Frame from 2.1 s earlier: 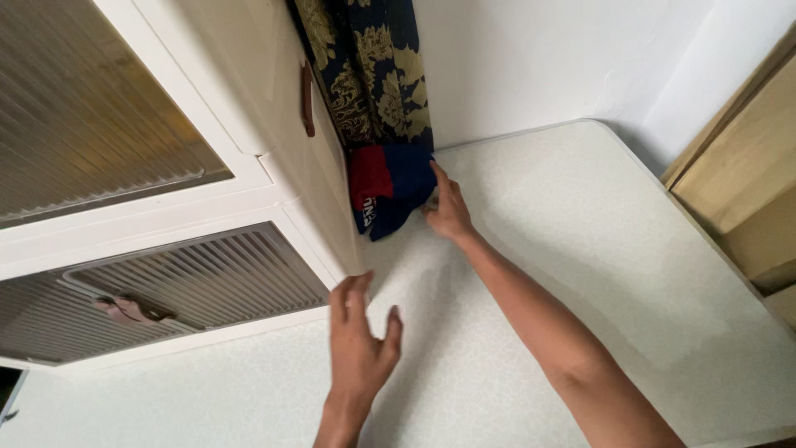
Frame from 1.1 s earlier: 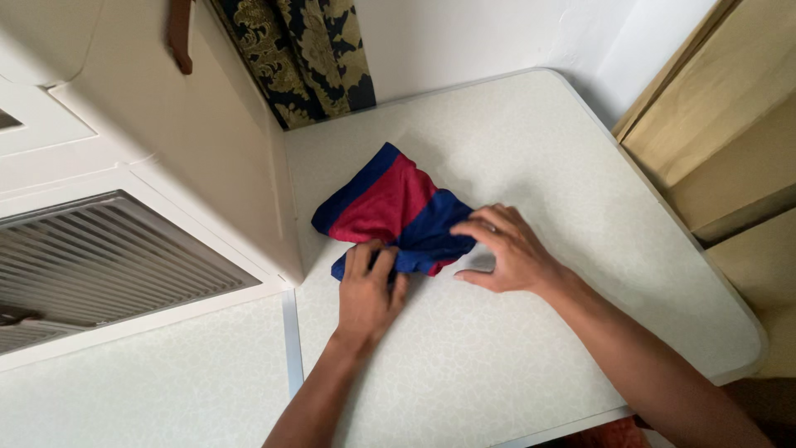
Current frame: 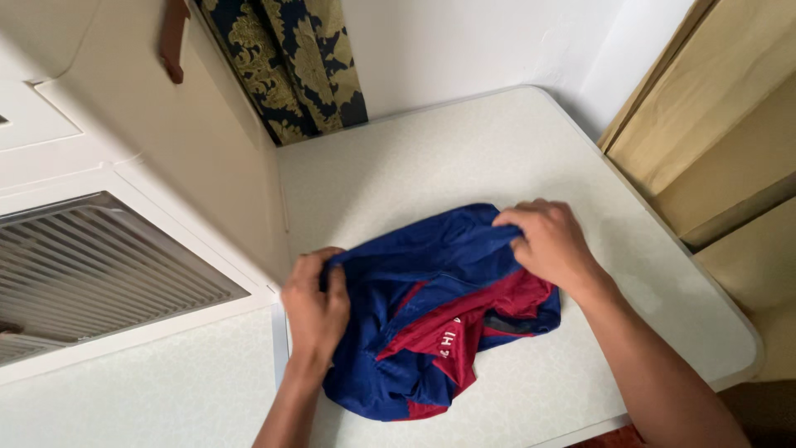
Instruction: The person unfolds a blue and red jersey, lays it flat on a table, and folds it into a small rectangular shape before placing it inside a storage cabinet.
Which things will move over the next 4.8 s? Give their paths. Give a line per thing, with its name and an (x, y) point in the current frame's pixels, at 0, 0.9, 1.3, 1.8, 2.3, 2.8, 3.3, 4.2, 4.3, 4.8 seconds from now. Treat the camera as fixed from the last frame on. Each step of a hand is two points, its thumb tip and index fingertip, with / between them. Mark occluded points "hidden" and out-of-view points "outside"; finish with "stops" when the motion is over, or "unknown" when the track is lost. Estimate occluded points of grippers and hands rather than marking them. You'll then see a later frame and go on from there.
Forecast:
blue and red striped jersey: (429, 305) (439, 257) (424, 268) (399, 291) (405, 297) (388, 292) (406, 309) (395, 307) (371, 326) (356, 376)
left hand: (333, 264)/(337, 251) (420, 299)/(393, 251) (353, 287)/(363, 280) (349, 382)/(362, 381) (385, 297)/(374, 308) (530, 315)/(451, 234) (415, 278)/(434, 256) (283, 270)/(293, 278) (205, 278)/(221, 283) (385, 336)/(365, 281)
right hand: (517, 235)/(499, 222) (495, 225)/(490, 214) (459, 266)/(458, 228) (509, 329)/(486, 334) (507, 226)/(512, 210) (502, 233)/(476, 206) (471, 225)/(479, 223) (493, 229)/(509, 221) (494, 256)/(524, 246) (394, 329)/(405, 281)

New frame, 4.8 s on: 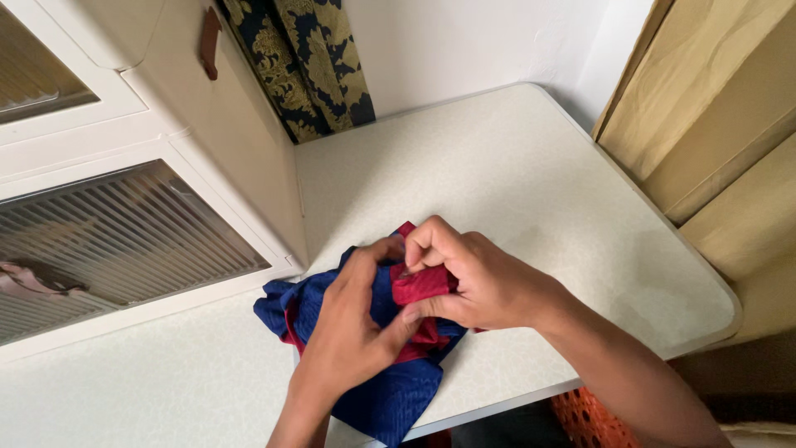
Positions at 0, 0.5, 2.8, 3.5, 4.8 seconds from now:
blue and red striped jersey: (379, 336) (343, 338) outside (412, 355) (401, 361)
left hand: (404, 302)/(386, 255) (177, 341)/(186, 339) outside (149, 312)/(153, 323) (244, 342)/(217, 315)
right hand: (412, 298)/(421, 256) (365, 305)/(339, 286) (678, 186)/(676, 184) (525, 178)/(546, 177) (522, 253)/(547, 213)

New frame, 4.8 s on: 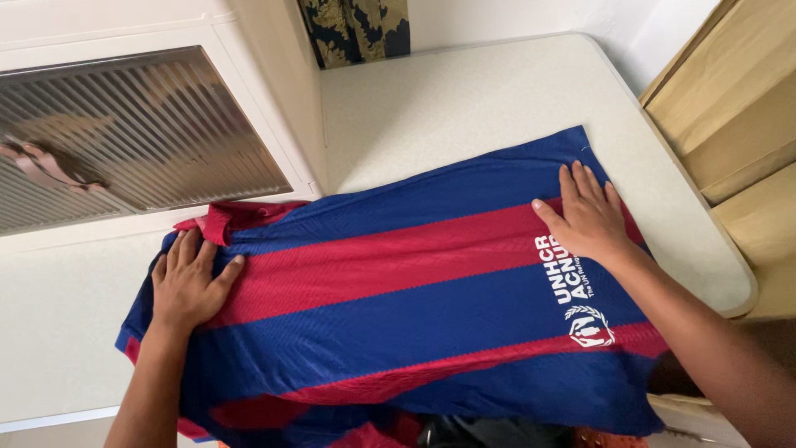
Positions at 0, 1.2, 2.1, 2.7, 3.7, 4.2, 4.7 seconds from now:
blue and red striped jersey: (404, 299) (420, 300) (417, 287) (410, 310) (428, 320) (433, 289) (422, 272)
left hand: (243, 263)/(214, 234) (214, 238)/(204, 212) (134, 184)/(141, 171) (48, 269)/(54, 255) (167, 298)/(157, 284) (134, 264)/(129, 266) (161, 239)/(146, 238)
right hand: (539, 205)/(570, 168) (570, 151)/(557, 138) (591, 121)/(598, 112) (666, 160)/(666, 156) (605, 188)/(603, 181) (619, 135)/(618, 142) (580, 121)/(600, 121)

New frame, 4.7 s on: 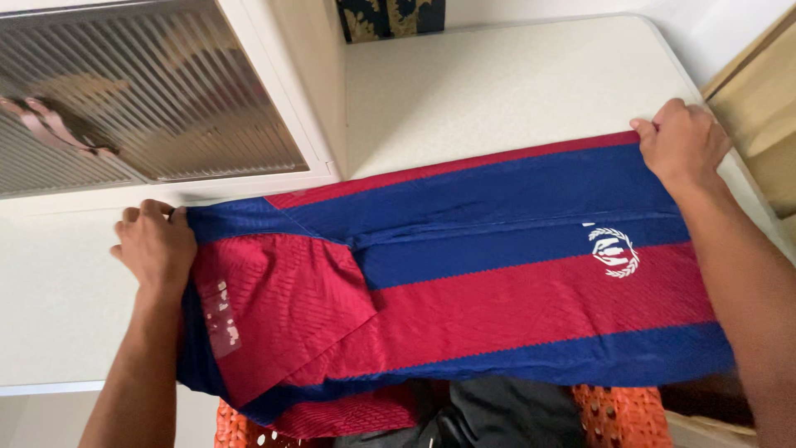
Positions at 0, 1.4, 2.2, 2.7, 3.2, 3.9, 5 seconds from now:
left hand: (180, 213)/(166, 211) (366, 263)/(352, 233) (343, 237)/(345, 225) (360, 250)/(350, 240) (342, 273)/(301, 212) (347, 268)/(298, 208) (274, 356)/(266, 296)
right hand: (640, 124)/(663, 126) (677, 155)/(675, 138) (694, 172)/(700, 163) (665, 174)/(674, 169) (642, 129)/(651, 129) (535, 208)/(561, 157) (469, 232)/(470, 191)

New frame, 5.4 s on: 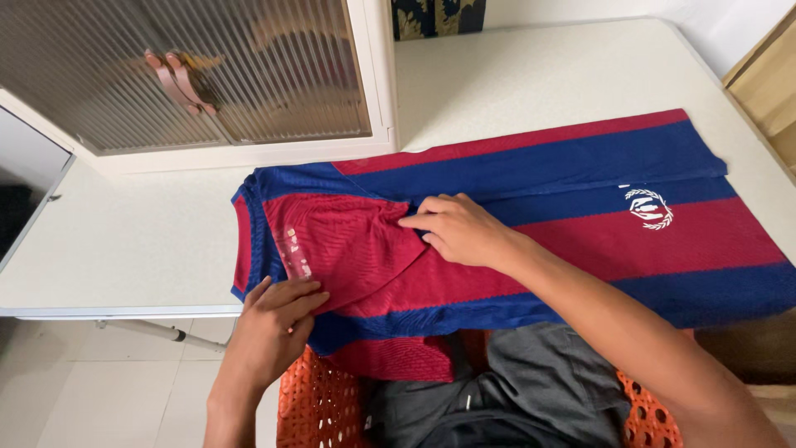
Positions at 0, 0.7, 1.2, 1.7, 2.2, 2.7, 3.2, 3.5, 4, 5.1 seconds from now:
blue and red striped jersey: (498, 230) (488, 229) (492, 229) (479, 236) (486, 232) (488, 235) (479, 236) (482, 241) (475, 239) (486, 228)
left hand: (308, 314)/(324, 292) (294, 218)/(285, 190) (281, 233)/(270, 195) (260, 244)/(273, 224) (258, 264)/(274, 239) (267, 290)/(287, 268) (254, 195)/(264, 203) (239, 197)/(233, 183) (253, 221)/(242, 207) (234, 166)/(226, 165)
right hand: (425, 239)/(407, 228) (399, 254)/(389, 218) (416, 277)/(406, 233) (286, 313)/(292, 301) (372, 294)/(353, 296) (401, 267)/(392, 261) (382, 187)/(387, 189) (386, 158)/(398, 144) (322, 266)/(318, 248) (324, 257)/(320, 242)

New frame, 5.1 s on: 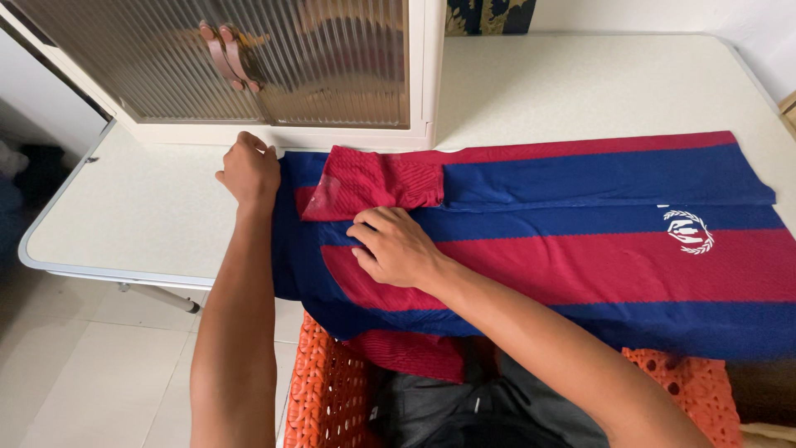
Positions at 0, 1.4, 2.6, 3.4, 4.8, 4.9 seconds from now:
blue and red striped jersey: (522, 236) (514, 237) (512, 244) (505, 238) (517, 222) (492, 213)
left hand: (269, 151)/(261, 149) (305, 212)/(298, 214) (357, 223)/(347, 183) (417, 388)/(445, 347) (344, 171)/(334, 182) (358, 230)/(324, 212)
right hand: (355, 251)/(353, 236) (421, 184)/(429, 185) (708, 213)/(718, 180) (766, 359)/(747, 356) (769, 203)/(778, 221) (766, 210)/(789, 221)

